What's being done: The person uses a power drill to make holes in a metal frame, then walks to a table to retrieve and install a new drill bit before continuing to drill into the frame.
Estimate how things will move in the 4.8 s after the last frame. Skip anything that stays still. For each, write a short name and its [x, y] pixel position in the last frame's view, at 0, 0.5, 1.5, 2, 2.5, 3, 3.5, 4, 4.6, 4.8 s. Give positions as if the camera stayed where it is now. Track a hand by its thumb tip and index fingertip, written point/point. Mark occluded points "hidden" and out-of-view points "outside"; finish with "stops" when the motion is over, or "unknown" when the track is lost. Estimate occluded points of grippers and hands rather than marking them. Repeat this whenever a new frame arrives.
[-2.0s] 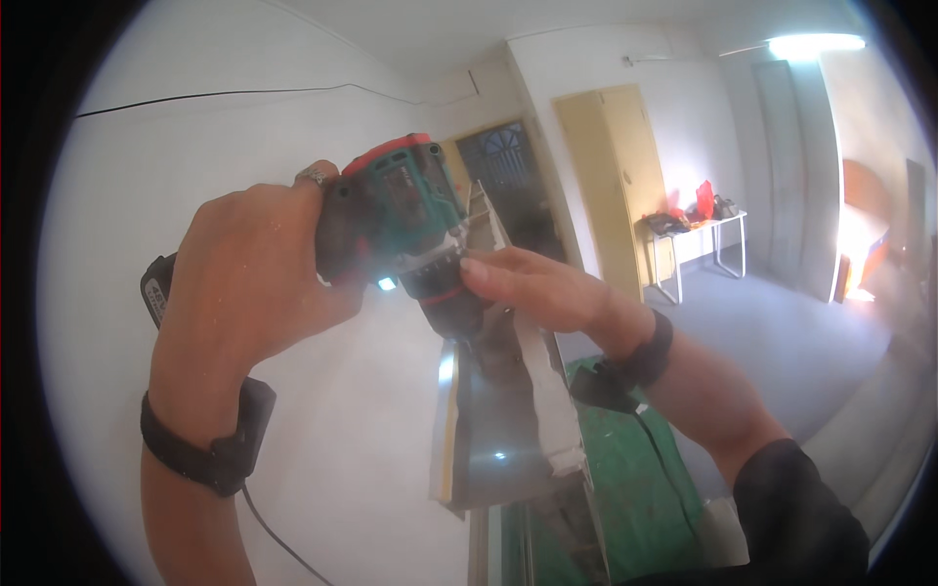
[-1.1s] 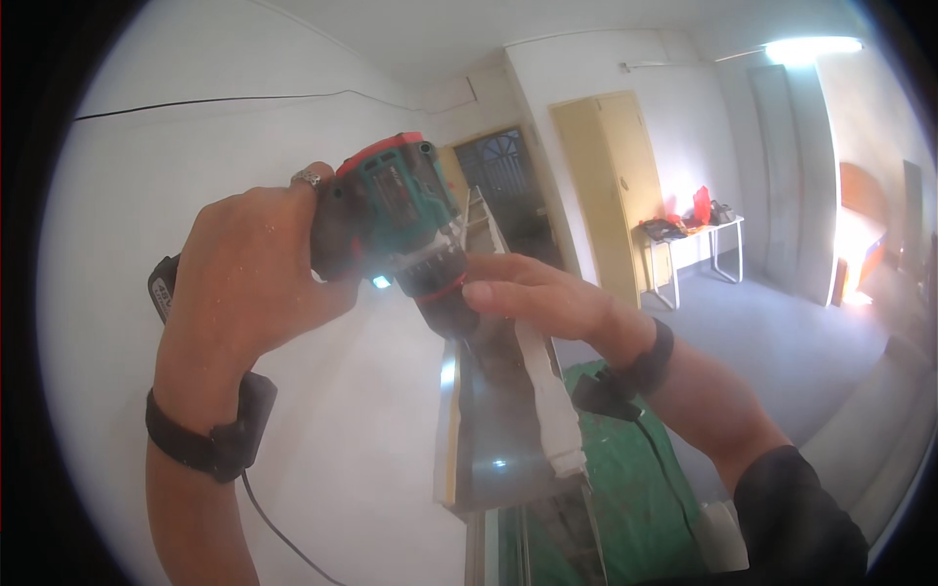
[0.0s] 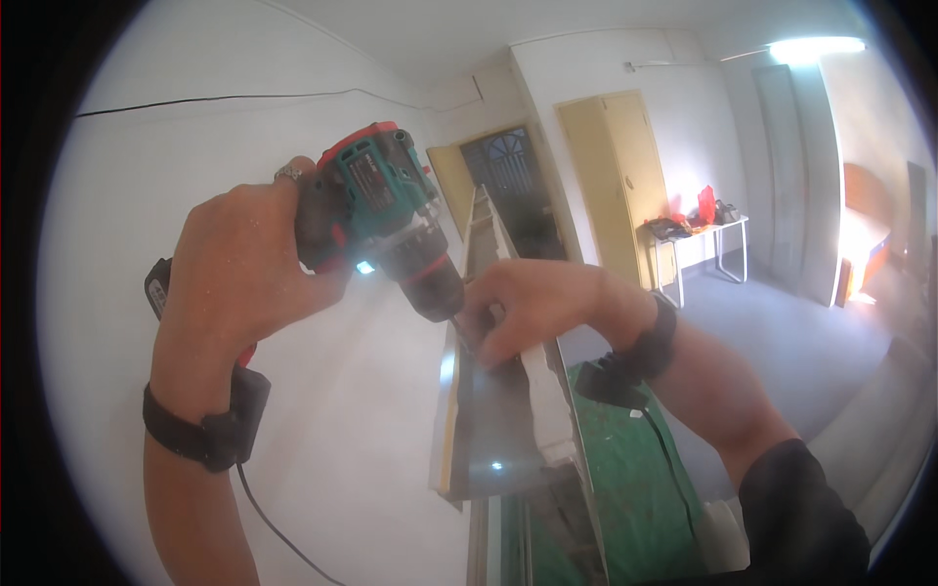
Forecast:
teal and red cordless drill: [363, 202] [350, 176] [378, 169] [396, 221] [405, 226] [424, 218] [440, 217] [422, 205] [410, 206] [418, 203]
large rectangular metal frame: [504, 437] [497, 426] [505, 434] [514, 456] [516, 455] [517, 459] [521, 462] [513, 462] [500, 460] [506, 467]
screwdriver bit: [462, 333] [451, 313] hidden hidden hidden hidden hidden hidden hidden hidden
left hand: [319, 265]/[302, 206] [304, 240]/[287, 193] [332, 250]/[308, 172] [343, 278]/[320, 231] [354, 282]/[332, 227] [366, 278]/[348, 229] [380, 273]/[360, 228] [371, 267]/[349, 202] [362, 266]/[336, 220] [368, 266]/[341, 219]
right hand: [488, 361]/[484, 349] [478, 342]/[476, 339] [477, 256]/[458, 266] [490, 287]/[452, 284] [490, 287]/[453, 288] [493, 287]/[455, 284] [499, 291]/[465, 287] [485, 301]/[455, 306] [476, 307]/[448, 313] [480, 308]/[452, 312]

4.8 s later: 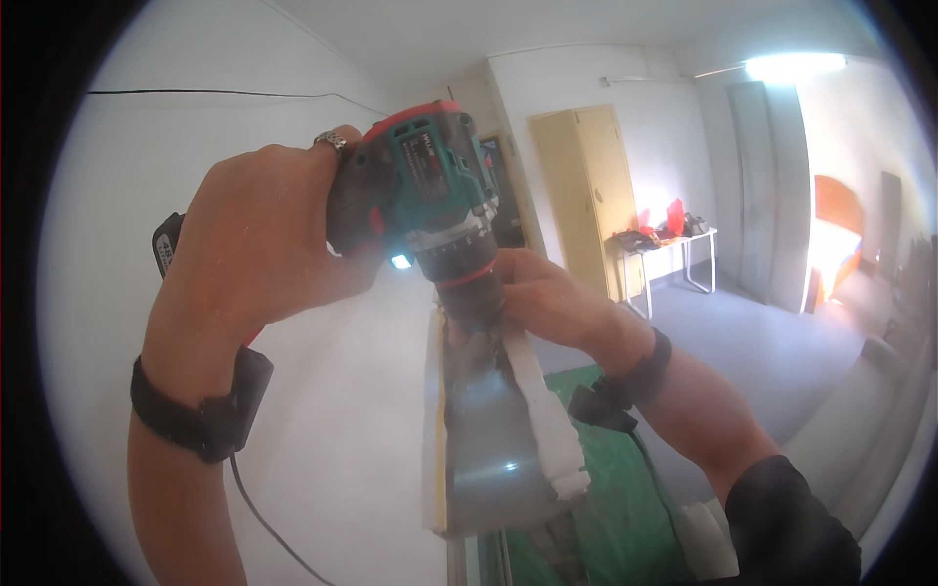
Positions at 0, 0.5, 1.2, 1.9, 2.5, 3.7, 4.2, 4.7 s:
teal and red cordless drill: [410, 183] [415, 183] [397, 179] [377, 169] [197, 252] hidden hidden hidden
large rectangular metal frame: [504, 463] [515, 465] [507, 468] [515, 463] [484, 444] [357, 566] [505, 457] [606, 204]
screwdriver bit: hidden hidden [499, 347] [497, 338] [372, 294] hidden hidden hidden
left hand: [355, 245]/[329, 196] [351, 251]/[333, 207] [343, 248]/[324, 200] [322, 243]/[306, 193] [231, 296]/[190, 251] outside outside [598, 494]/[592, 490]
right hand: [468, 298]/[439, 303] [478, 301]/[452, 308] [484, 311]/[453, 318] [516, 338]/[513, 356] [455, 309]/[469, 328] [218, 448]/[223, 443] [256, 374]/[257, 371] [620, 438]/[625, 448]

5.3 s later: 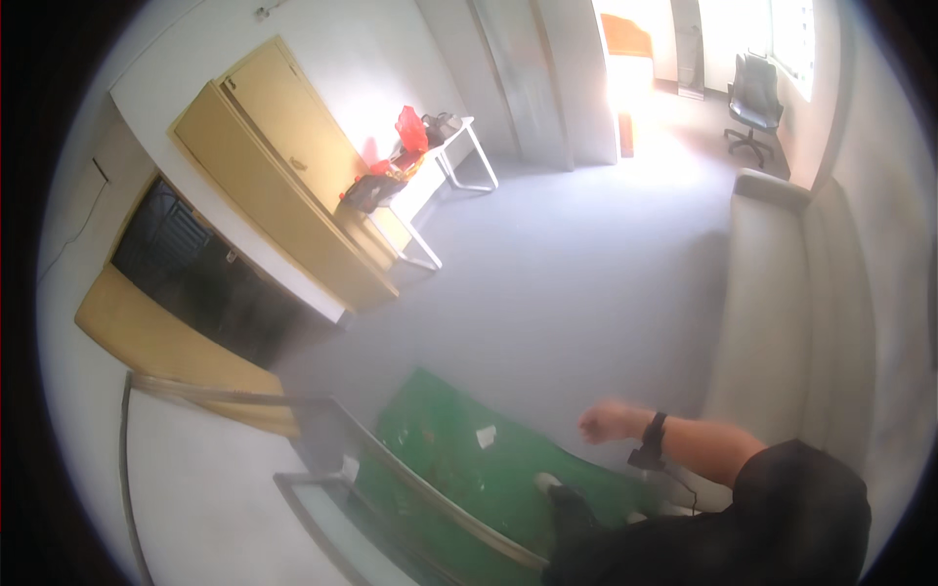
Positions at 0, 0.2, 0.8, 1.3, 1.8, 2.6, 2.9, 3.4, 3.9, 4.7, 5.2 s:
teal and red cordless drill: hidden hidden [371, 368] [367, 317] [335, 223] [350, 180] [359, 162] [374, 177] [374, 178] [370, 172] [378, 181]
left hand: [484, 552]/[478, 548] [447, 511]/[444, 508] [370, 362]/[370, 368] [378, 311]/[388, 319] [340, 220]/[341, 224] [357, 182]/[349, 186] [362, 169]/[352, 168] [378, 183]/[365, 184] [372, 186]/[364, 183] [378, 179]/[360, 181] [382, 184]/[365, 187]
right hand: [582, 418]/[582, 424] [553, 377]/[548, 380] [516, 262]/[514, 263] [438, 197]/[437, 200] [414, 170]/[417, 170] [349, 168]/[350, 180] [350, 159]/[350, 164] [362, 178]/[363, 180] stops

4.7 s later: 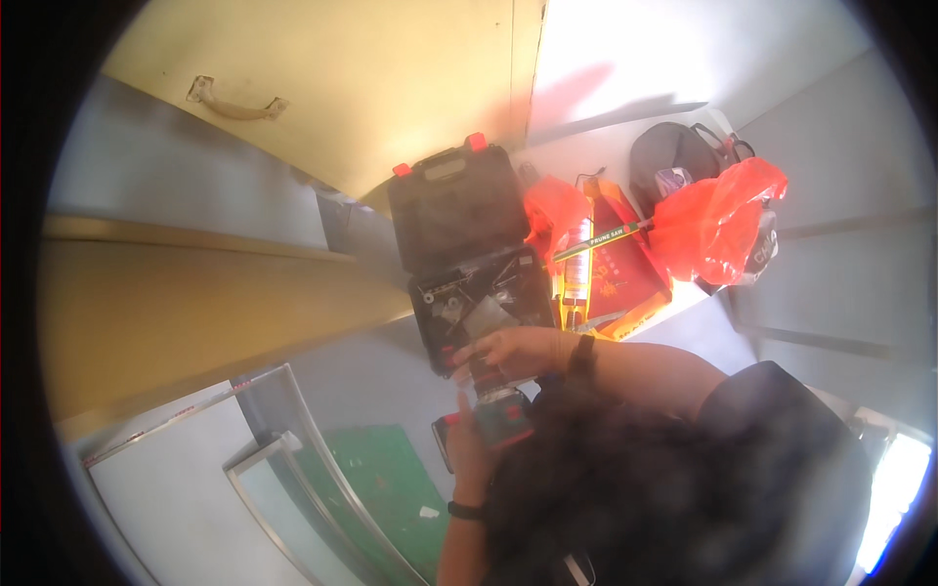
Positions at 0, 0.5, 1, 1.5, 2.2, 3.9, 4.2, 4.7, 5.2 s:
teal and red cordless drill: [498, 415] [500, 413] [483, 427] [440, 443] [440, 437] [419, 491] [428, 562] outside outside
twist drill bit: hidden hidden hidden hidden hidden hidden [388, 382] outside outside
small clear plastic bag: [488, 316] [488, 316] [491, 318] [505, 297] [512, 274] [512, 274] [512, 274] [512, 274] hidden
left hand: [504, 426]/[456, 389] [503, 432]/[460, 390] [489, 449]/[450, 409] [453, 455]/[424, 427] [448, 450]/[420, 421] [440, 494]/[425, 484] [457, 546]/[456, 548] outside outside
right hand: [478, 357]/[459, 367] [479, 347]/[468, 357] [511, 309]/[514, 305] [516, 281]/[522, 277] [497, 326]/[496, 319] [490, 317]/[484, 310] [405, 408]/[405, 401] outside outside

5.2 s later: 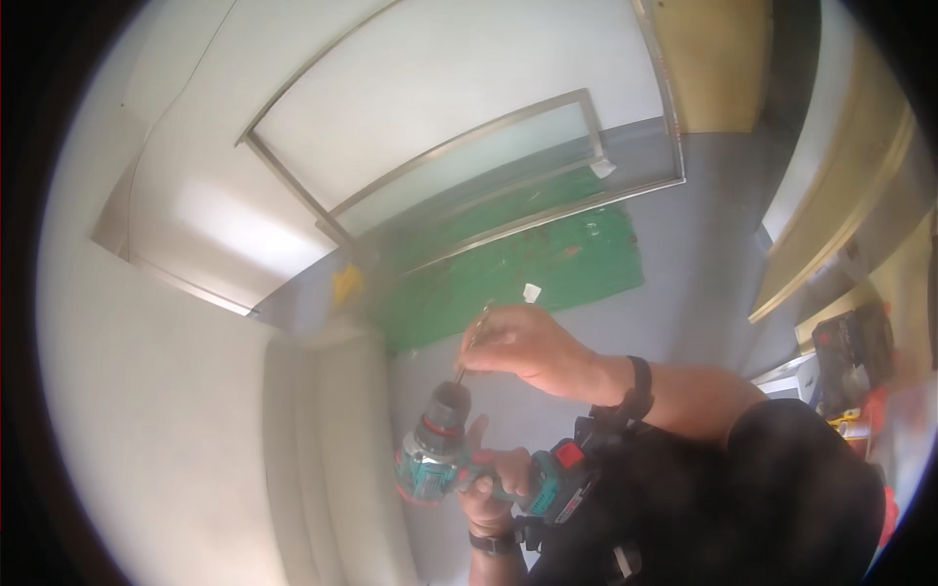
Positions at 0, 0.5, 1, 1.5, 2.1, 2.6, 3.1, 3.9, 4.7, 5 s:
teal and red cordless drill: [438, 469] [353, 417] [268, 314] [227, 198] [222, 195] [218, 209] [237, 226] [231, 217] [235, 180] [232, 184]
twist drill bit: [473, 340] [347, 335] [286, 273] [253, 181] [240, 179] [231, 193] [230, 199] [230, 207] [234, 179] hidden
left hand: [484, 480]/[482, 412] [383, 416]/[383, 372] [290, 314]/[297, 305] [238, 198]/[243, 200] [233, 196]/[237, 194] [230, 207]/[233, 203] [250, 229]/[251, 230] [237, 214]/[238, 211] [231, 184]/[232, 170] [231, 191]/[237, 183]
right hand: [469, 358]/[463, 355] [337, 354]/[338, 354] [265, 287]/[271, 288] [233, 179]/[238, 182] [226, 179]/[228, 181] [220, 195]/[221, 196] [230, 212]/[227, 215] [230, 215]/[237, 218] [230, 187]/[236, 188] [223, 193]/[230, 192]

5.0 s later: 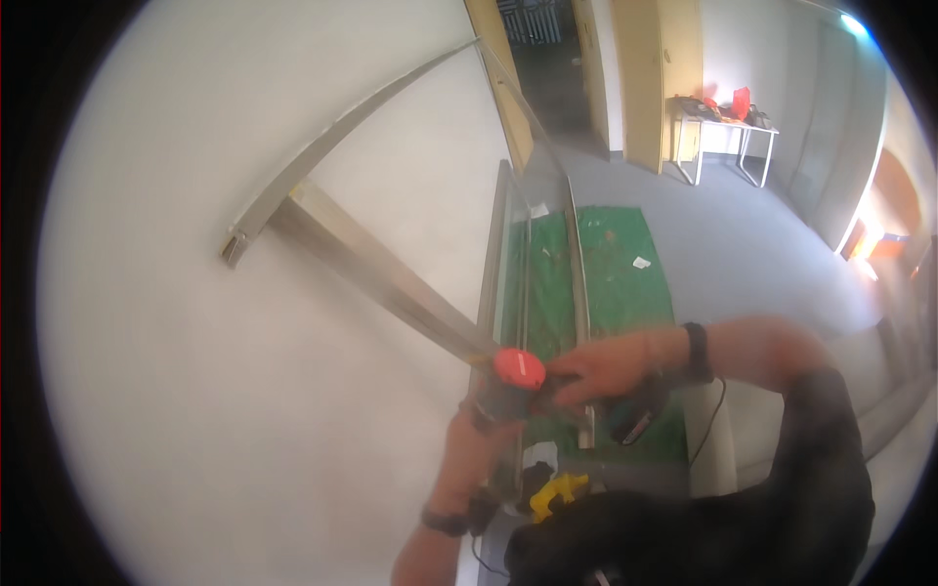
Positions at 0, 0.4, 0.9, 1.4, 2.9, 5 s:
teal and red cordless drill: [516, 387] [512, 354] [519, 322] outside outside [564, 32]
large rectangular metal frame: [447, 264] [447, 264] [443, 244] [474, 227] [530, 216] [532, 214]
twist drill bit: hidden hidden hidden [586, 51] hidden outside
left hand: [523, 424]/[504, 391] [523, 388]/[501, 362] [522, 370]/[499, 337] [408, 236]/[383, 227] [517, 151]/[506, 112] [512, 139]/[480, 84]
right hand: [560, 405]/[552, 396] [658, 342]/[655, 273] [550, 347]/[548, 301] outside outside [547, 27]/[536, 39]

